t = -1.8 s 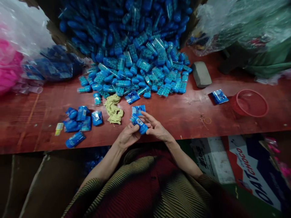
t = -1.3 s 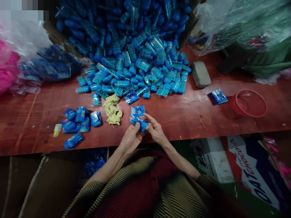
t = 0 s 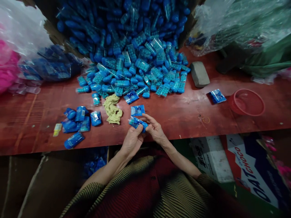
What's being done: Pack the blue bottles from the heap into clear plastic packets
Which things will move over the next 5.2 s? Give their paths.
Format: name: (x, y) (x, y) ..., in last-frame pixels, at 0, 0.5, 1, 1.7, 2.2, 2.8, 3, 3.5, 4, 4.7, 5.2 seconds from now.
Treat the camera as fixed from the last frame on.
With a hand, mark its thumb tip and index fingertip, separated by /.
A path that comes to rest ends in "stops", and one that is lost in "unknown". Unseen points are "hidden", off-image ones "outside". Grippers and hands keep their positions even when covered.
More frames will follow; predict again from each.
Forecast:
blue bottle in printed sleeve: (138, 124) (137, 124) (135, 122) (137, 120) (136, 122) (137, 122) (135, 123) (137, 124) (135, 123) (91, 115) (91, 115)
left hand: (144, 123)/(145, 121) (143, 124)/(145, 123) (140, 122)/(142, 121) (139, 122)/(144, 127) (137, 119)/(137, 119) (137, 120)/(139, 119) (139, 121)/(138, 119) (140, 123)/(139, 121) (141, 123)/(143, 123) (127, 120)/(128, 119) (136, 113)/(135, 114)
right hand: (146, 128)/(141, 115) (145, 126)/(141, 114) (142, 125)/(138, 117) (141, 121)/(139, 116) (141, 123)/(138, 115) (144, 123)/(141, 115) (141, 125)/(139, 116) (142, 128)/(138, 117) (141, 128)/(137, 117) (139, 112)/(139, 110) (139, 114)/(138, 113)

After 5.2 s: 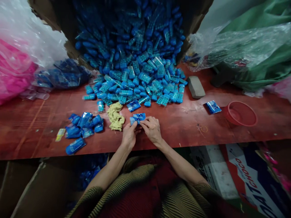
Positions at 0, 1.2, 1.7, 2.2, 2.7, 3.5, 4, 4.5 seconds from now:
blue printed plastic sleeve: (137, 121) (140, 124) (141, 116) (141, 127) (137, 127) (143, 134) (140, 132) (138, 131)
blue bottle: (165, 100) (165, 100) (165, 100) (163, 105) (164, 119) (164, 126) (164, 126) (157, 129)
left hand: (139, 121)/(137, 121) (142, 123)/(140, 123) (145, 118)/(143, 119) (139, 125)/(139, 128) (137, 127)/(136, 128) (140, 132)/(137, 133) (135, 127)/(135, 132) (134, 127)/(135, 132)
right hand: (141, 122)/(140, 121) (143, 123)/(141, 125) (149, 112)/(150, 118) (162, 108)/(162, 102) (163, 116)/(162, 111) (141, 129)/(140, 121) (149, 123)/(148, 114) (158, 131)/(155, 123)

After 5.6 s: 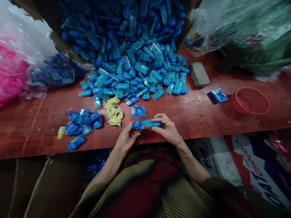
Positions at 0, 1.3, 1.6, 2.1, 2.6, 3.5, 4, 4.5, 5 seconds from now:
blue bottle: (151, 124) (149, 123) (149, 123) (144, 125) (142, 125) (138, 123) (139, 125) stops
left hand: (133, 123)/(135, 123) (129, 120)/(130, 119) (129, 120)/(130, 119) (133, 120)/(134, 121) (137, 121)/(137, 119) (139, 120)/(139, 119) (142, 123)/(143, 121) (141, 124)/(141, 120) (142, 124)/(142, 119)
right hand: (153, 128)/(151, 122) (151, 128)/(149, 123) (151, 128)/(148, 123) (146, 130)/(143, 125) (147, 128)/(143, 122) (144, 129)/(141, 120) (144, 131)/(141, 117) (144, 131)/(141, 118) (145, 131)/(143, 114)

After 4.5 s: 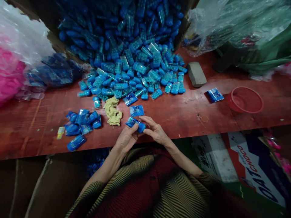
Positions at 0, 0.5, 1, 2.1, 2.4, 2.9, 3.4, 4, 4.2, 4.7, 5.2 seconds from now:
blue printed plastic sleeve: (135, 125) (136, 125) (136, 126) (96, 134) stops
blue bottle: (136, 125) (137, 126) (137, 126) (96, 134) stops
blue printed plastic sleeve: (136, 111) (136, 111) (136, 111) (136, 111) (138, 112) (135, 117) (134, 115) (132, 118) (133, 118) (130, 118) (130, 119)
blue bottle: (156, 94) (156, 94) (156, 94) (156, 94) (156, 94) (156, 94) (156, 94) (154, 99) (149, 105) (143, 117) (142, 121)
left hand: (140, 123)/(140, 120) (141, 124)/(141, 119) (142, 126)/(142, 121) (127, 120)/(130, 120) (134, 118)/(132, 117) (137, 115)/(136, 116) (138, 112)/(136, 116) (130, 120)/(131, 122) (130, 119)/(132, 122) (130, 115)/(131, 121) (130, 116)/(131, 121)
right hand: (143, 130)/(139, 118) (144, 130)/(141, 114) (142, 131)/(140, 115) (139, 110)/(139, 108) (141, 108)/(140, 109) (138, 115)/(138, 117) (139, 112)/(140, 118) (157, 100)/(156, 98) (152, 108)/(151, 105) (146, 121)/(142, 115) (145, 125)/(140, 118)

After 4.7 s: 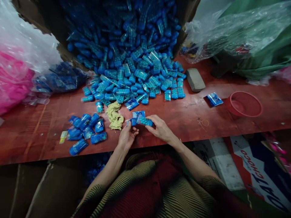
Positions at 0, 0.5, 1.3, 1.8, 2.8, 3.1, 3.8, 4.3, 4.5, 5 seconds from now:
blue printed plastic sleeve: (131, 122) (132, 123) (133, 123) (132, 121) (137, 126) stops
blue bottle: (145, 121) (144, 125) (142, 124) (140, 125) (139, 127) stops
left hand: (132, 120)/(133, 125) (132, 120)/(133, 125) (134, 120)/(134, 122) (138, 121)/(137, 121) (142, 128)/(143, 122) (144, 128)/(144, 128) (144, 128)/(145, 126) (145, 128)/(146, 126) (144, 129)/(146, 126) (142, 127)/(147, 125)
right hand: (147, 125)/(144, 119) (146, 129)/(142, 122) (145, 129)/(142, 121) (142, 131)/(142, 123) (145, 132)/(142, 118) (145, 134)/(141, 118) stops

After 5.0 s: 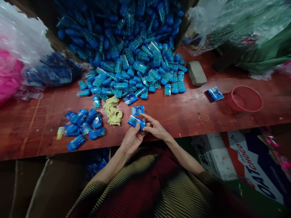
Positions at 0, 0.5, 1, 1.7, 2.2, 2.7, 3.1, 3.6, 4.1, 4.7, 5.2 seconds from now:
blue printed plastic sleeve: (136, 122) (86, 127) stops
blue bottle: (137, 123) (86, 127) stops
blue bottle: (181, 87) (181, 87) (181, 87) (181, 87) (181, 87) (181, 87) (181, 87) (181, 87) (181, 87) (181, 87) (174, 90)
left hand: (141, 122)/(146, 120) (96, 117)/(107, 113) (136, 116)/(134, 115) (136, 116)/(133, 116) (137, 115)/(134, 114) (137, 115)/(136, 115) (137, 114)/(136, 117) (138, 114)/(135, 114) (140, 113)/(136, 113) (142, 114)/(141, 116) (134, 116)/(137, 119)
right hand: (142, 129)/(139, 114) (140, 116)/(137, 111) (142, 110)/(142, 111) (141, 110)/(141, 110) (141, 114)/(138, 115) (139, 113)/(141, 116) (140, 112)/(141, 117) (137, 113)/(139, 117) (140, 113)/(140, 115) (142, 112)/(144, 119) (173, 90)/(175, 88)

